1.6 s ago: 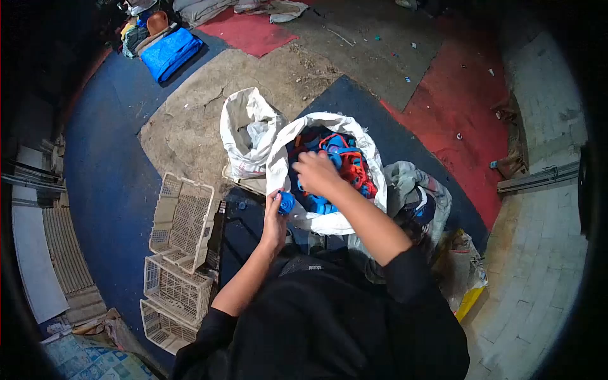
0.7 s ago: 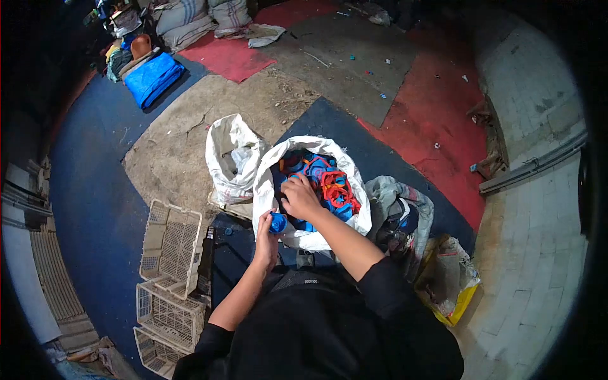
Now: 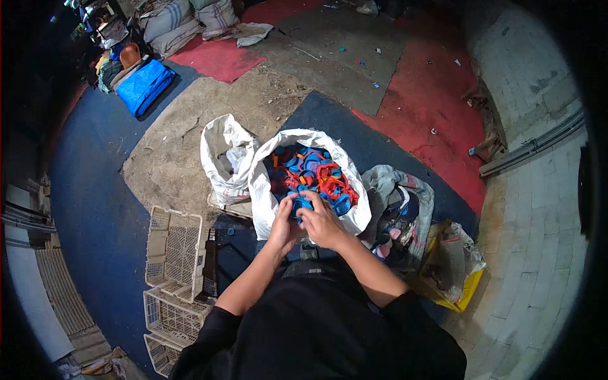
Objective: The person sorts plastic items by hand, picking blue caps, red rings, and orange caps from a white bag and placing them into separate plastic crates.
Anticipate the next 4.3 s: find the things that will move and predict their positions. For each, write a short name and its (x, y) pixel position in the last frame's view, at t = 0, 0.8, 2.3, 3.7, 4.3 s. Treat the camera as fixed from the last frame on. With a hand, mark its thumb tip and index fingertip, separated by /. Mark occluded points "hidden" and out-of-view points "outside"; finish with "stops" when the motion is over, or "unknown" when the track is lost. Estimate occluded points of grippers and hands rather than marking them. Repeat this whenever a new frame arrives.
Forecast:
bunch of blue caps: (298, 206) (272, 186) (287, 203) (290, 235) (267, 222)
left hand: (289, 200)/(296, 194) (266, 183)/(272, 173) (275, 195)/(283, 188) (288, 233)/(297, 231) (263, 221)/(267, 212)
right hand: (305, 220)/(302, 212) (316, 169)/(312, 157) (318, 181)/(320, 166) (305, 221)/(294, 212) (290, 218)/(273, 208)

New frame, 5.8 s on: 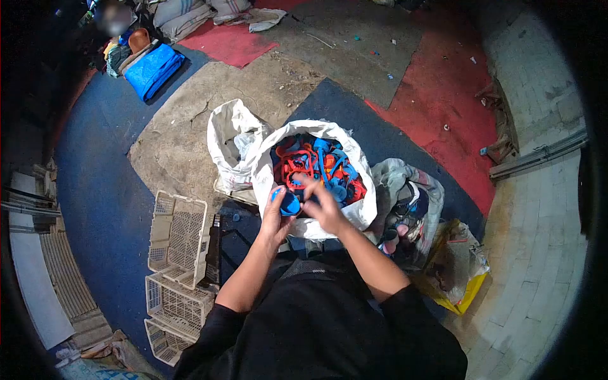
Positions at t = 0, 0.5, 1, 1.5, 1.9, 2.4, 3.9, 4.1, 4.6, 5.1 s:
bunch of blue caps: (288, 202) (271, 198) (252, 143) (279, 187) (285, 194) (292, 192) (270, 198) (273, 197) (271, 203) (289, 198)
blue plastic cap: hidden hidden hidden (313, 166) (326, 178) (299, 194) hidden hidden hidden hidden
left hand: (281, 189)/(282, 187) (264, 185)/(264, 182) (241, 130)/(247, 131) (272, 172)/(277, 172) (272, 179)/(281, 179) (293, 186)/(287, 177) (271, 199)/(263, 185) (275, 198)/(266, 184) (274, 201)/(263, 190) (290, 190)/(281, 184)
right hand: (304, 203)/(305, 199) (301, 187)/(316, 185) (303, 171)/(298, 148) (312, 176)/(314, 151) (325, 189)/(332, 171) (299, 205)/(303, 184) (295, 172)/(295, 159) (291, 172)/(286, 153) (286, 181)/(284, 178) (341, 194)/(336, 178)

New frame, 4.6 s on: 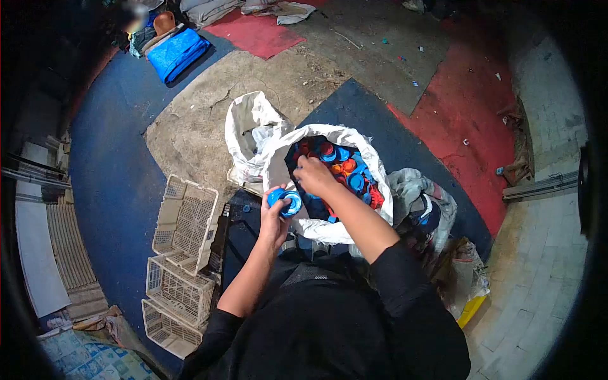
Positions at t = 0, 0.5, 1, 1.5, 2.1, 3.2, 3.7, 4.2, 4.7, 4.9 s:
bunch of blue caps: (284, 201) (299, 197) (317, 196) (335, 202) (297, 231) (211, 345) (199, 346) (192, 339) (188, 331) (187, 333)
blue plastic cap: hidden (349, 195) (358, 203) (361, 211) (299, 247) (193, 365) (179, 360) (172, 350) hidden hidden
left hand: (287, 200)/(277, 187) (305, 191)/(296, 184) (324, 192)/(317, 186) (343, 212)/(339, 195) (277, 253)/(263, 242) (192, 378)/(192, 377) (179, 373)/(182, 373) (174, 368)/(177, 366) (172, 369)/(179, 356) (182, 373)/(186, 365)
right hand: (301, 180)/(300, 176) (356, 201)/(353, 184) (359, 220)/(359, 186) (349, 222)/(354, 211) (287, 263)/(293, 245) (195, 371)/(194, 365) (179, 363)/(180, 361) (169, 350)/(176, 353) (162, 345)/(175, 337) (177, 343)/(182, 339)

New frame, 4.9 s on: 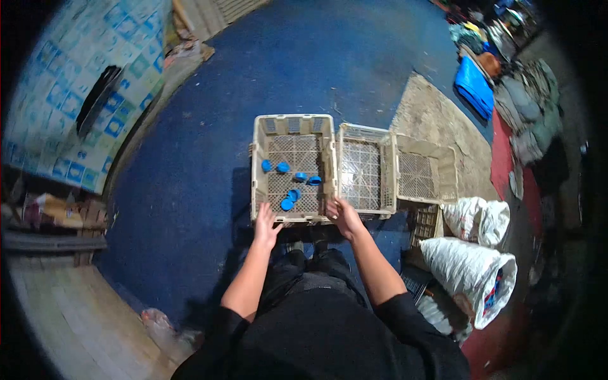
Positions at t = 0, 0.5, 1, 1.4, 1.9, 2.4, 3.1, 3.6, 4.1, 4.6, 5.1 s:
left hand: (262, 204)/(268, 202) (347, 227)/(349, 230) (493, 295)/(489, 283) (472, 281)/(470, 281) (473, 281)/(473, 285) (507, 301)/(511, 304) (498, 292)/(495, 288) (500, 267)/(503, 264) (497, 253)/(498, 256) (493, 278)/(499, 263) (484, 269)/(483, 263)
right hand: (336, 197)/(330, 197) (418, 312)/(414, 310) (483, 311)/(473, 316) (476, 312)/(474, 308) (488, 319)/(485, 321) (481, 313)/(480, 308) (500, 293)/(499, 293) (491, 286)/(488, 287) (510, 279)/(513, 275) (501, 263)/(498, 265) (512, 268)/(513, 268)

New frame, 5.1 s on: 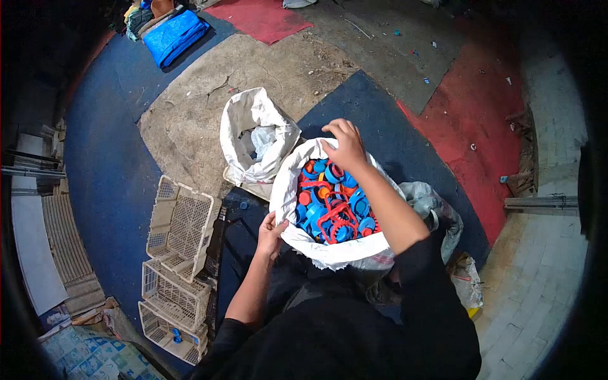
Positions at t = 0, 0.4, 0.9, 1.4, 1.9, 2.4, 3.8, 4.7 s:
bunch of red and orange caps: hidden hidden hidden (356, 221) (320, 239) (285, 229) (308, 226) (299, 222)
red plastic cap: hidden hidden hidden hidden hidden hidden (350, 215) (297, 224)
left hand: (287, 222)/(283, 212) (317, 255)/(316, 242) (304, 256)/(300, 248) (304, 241)/(307, 236) (304, 215)/(327, 221) (282, 211)/(280, 199) (290, 204)/(317, 207) (295, 207)/(307, 214)
right hand: (324, 141)/(327, 134) (330, 244)/(337, 235) (331, 205)/(338, 204) (367, 222)/(361, 213) (319, 247)/(319, 226) (327, 235)/(339, 228) (361, 218)/(350, 213) (313, 231)/(320, 213)

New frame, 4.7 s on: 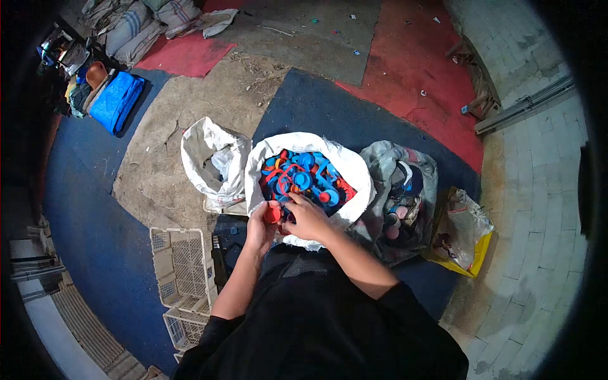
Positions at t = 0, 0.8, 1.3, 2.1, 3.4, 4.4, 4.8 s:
bunch of red and orange caps: (273, 213) (279, 214) (264, 225) (288, 219) (254, 207) (254, 208) (261, 214)
orange-red plastic cap: hidden hidden (315, 182) (313, 197) hidden hidden hidden
left hand: (264, 202)/(277, 204) (275, 200)/(287, 196) (256, 211)/(270, 208) (276, 205)/(292, 206) (246, 193)/(252, 193) (243, 193)/(254, 192) (252, 201)/(262, 202)
right hand: (288, 216)/(287, 199) (314, 174)/(313, 169) (319, 175)/(316, 170) (315, 210)/(319, 177) (304, 190)/(309, 185) (297, 181)/(294, 178) (301, 186)/(302, 180)

